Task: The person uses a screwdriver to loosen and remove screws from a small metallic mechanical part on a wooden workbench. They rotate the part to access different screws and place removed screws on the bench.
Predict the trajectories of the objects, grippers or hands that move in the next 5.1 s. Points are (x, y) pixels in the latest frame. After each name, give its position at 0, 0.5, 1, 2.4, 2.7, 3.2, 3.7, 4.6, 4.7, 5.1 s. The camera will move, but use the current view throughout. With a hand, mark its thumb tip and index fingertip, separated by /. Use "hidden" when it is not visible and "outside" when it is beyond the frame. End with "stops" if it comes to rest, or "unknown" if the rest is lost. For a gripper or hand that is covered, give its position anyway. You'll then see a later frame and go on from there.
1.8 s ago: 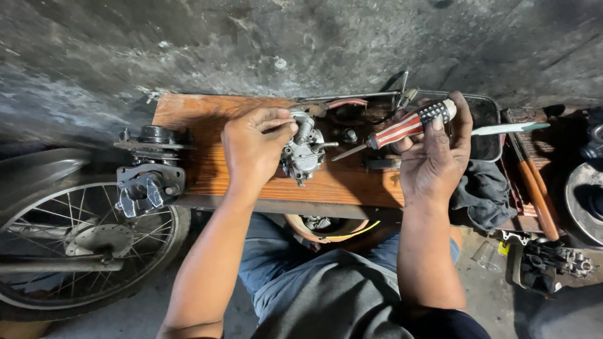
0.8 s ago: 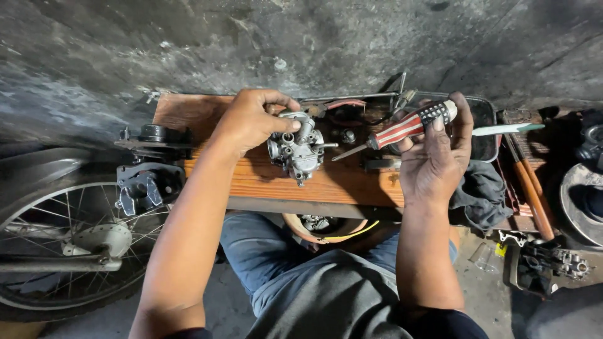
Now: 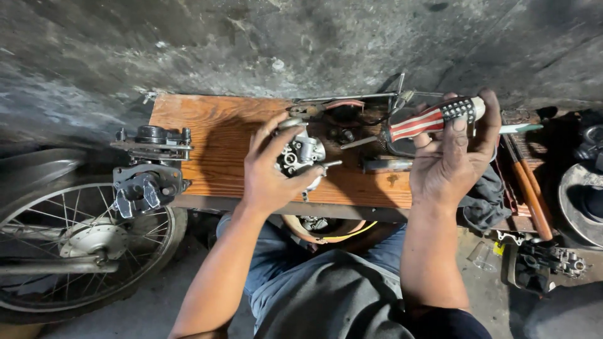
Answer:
stars-and-stripes screwdriver: (421, 122) (419, 147) (421, 144) (432, 167) (439, 158) (436, 160) (438, 165) (437, 171) (436, 167) (437, 172)
silver metal carburetor: (300, 156) (309, 161) (314, 164) (331, 162) (340, 161) stops
left hand: (317, 166)/(301, 128) (335, 167)/(317, 144) (350, 164)/(334, 150) (343, 169)/(336, 139) (374, 168)/(350, 142) (376, 165)/(356, 143) (372, 169)/(358, 143) (369, 165)/(360, 143) stops
right hand: (461, 125)/(490, 98) (452, 162)/(499, 131) (458, 153)/(498, 125) (453, 175)/(496, 157) (483, 171)/(499, 130) (471, 165)/(476, 138) (468, 177)/(484, 156) (481, 171)/(467, 143) (480, 173)/(479, 135) (479, 170)/(475, 142)

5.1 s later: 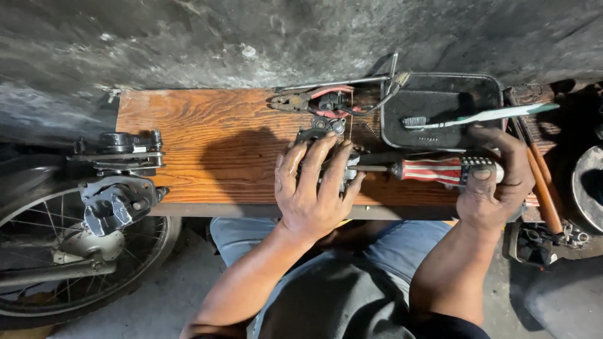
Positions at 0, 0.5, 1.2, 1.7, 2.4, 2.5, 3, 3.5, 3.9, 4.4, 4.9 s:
stars-and-stripes screwdriver: (436, 171) (435, 166) (434, 161) stops
right hand: (484, 172)/(480, 134) (477, 171)/(485, 139) (473, 167)/(482, 134) (481, 169)/(489, 137) (465, 166)/(480, 136) (468, 166)/(477, 134) (468, 170)/(489, 131) (471, 172)/(480, 127) (465, 171)/(481, 133) (458, 173)/(483, 132) (458, 171)/(483, 131)

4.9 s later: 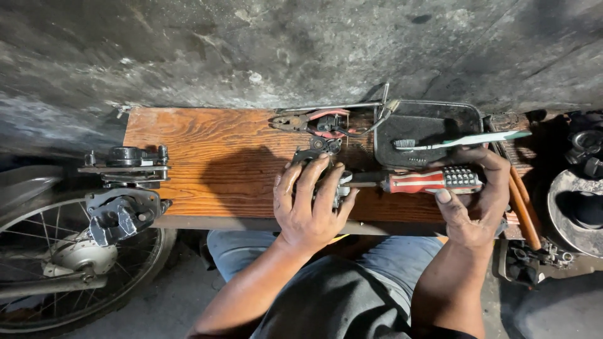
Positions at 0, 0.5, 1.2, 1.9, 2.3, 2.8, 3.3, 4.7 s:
stars-and-stripes screwdriver: (421, 181) (423, 185) (424, 188) (433, 197) (419, 211) (424, 209) (429, 206) (425, 211)
silver metal carburetor: (322, 182) (323, 184) (318, 186) (297, 185) (298, 186) (287, 177) stops
left hand: (353, 187)/(341, 168) (356, 190)/(342, 170) (351, 191)/(336, 172) (316, 190)/(297, 166) (320, 192)/(302, 165) (324, 189)/(311, 167) (362, 209)/(364, 203) (353, 199)/(356, 187)
right hand: (444, 191)/(465, 156) (445, 195)/(467, 161) (444, 200)/(478, 165) (452, 210)/(470, 192) (432, 221)/(441, 210) (438, 220)/(453, 206) (440, 217)/(457, 206) (438, 220)/(452, 209)

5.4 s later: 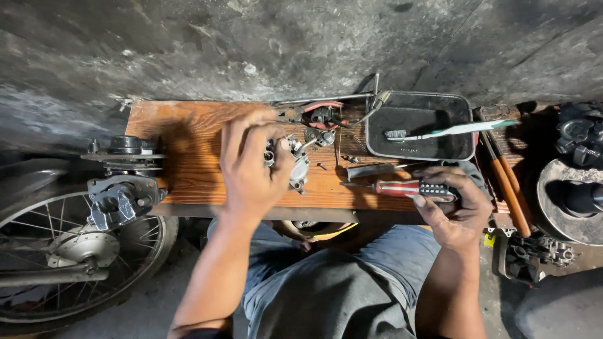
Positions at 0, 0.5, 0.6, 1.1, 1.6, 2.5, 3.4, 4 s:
stars-and-stripes screwdriver: (405, 189) (400, 186) (400, 185) (400, 186) (413, 174) (403, 161) (387, 159) (402, 164)
silver metal carburetor: (280, 161) (280, 160) (280, 159) (280, 158) (280, 158) (292, 171) (289, 169) (299, 167)
left hand: (277, 143)/(277, 133) (277, 144)/(273, 139) (279, 142)/(275, 137) (283, 145)/(285, 140) (289, 156)/(271, 117) (317, 169)/(300, 146) (309, 171)/(299, 146) (318, 184)/(311, 153)
right hand: (418, 196)/(430, 184) (414, 192)/(429, 178) (414, 192)/(429, 178) (413, 193)/(428, 179) (433, 186)/(467, 151) (430, 177)/(464, 136) (410, 173)/(448, 128) (422, 173)/(458, 129)

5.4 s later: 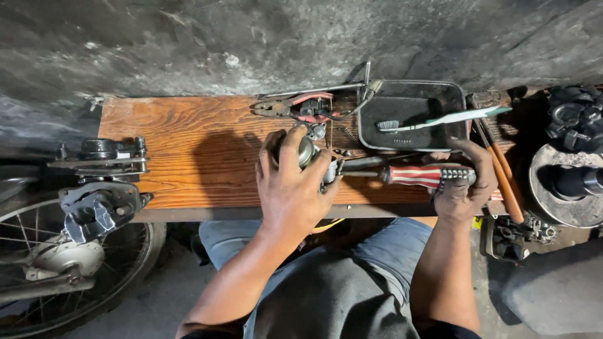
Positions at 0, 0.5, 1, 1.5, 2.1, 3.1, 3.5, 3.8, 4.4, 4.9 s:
right hand: (461, 183)/(455, 143) (457, 182)/(453, 146) (454, 178)/(459, 145) (450, 177)/(459, 145) (454, 178)/(455, 151) (450, 183)/(469, 142) (455, 180)/(447, 152) (446, 182)/(454, 149) (451, 189)/(453, 136) (458, 186)/(455, 151)

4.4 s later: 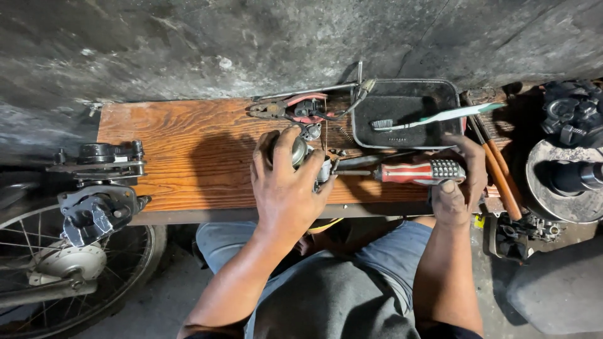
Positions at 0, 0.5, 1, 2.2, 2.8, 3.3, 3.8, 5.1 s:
right hand: (442, 187)/(445, 134) (451, 183)/(449, 149) (447, 173)/(455, 138) (449, 186)/(462, 142) (452, 187)/(459, 144) (455, 186)/(445, 152) (448, 184)/(444, 150) (440, 182)/(451, 150)

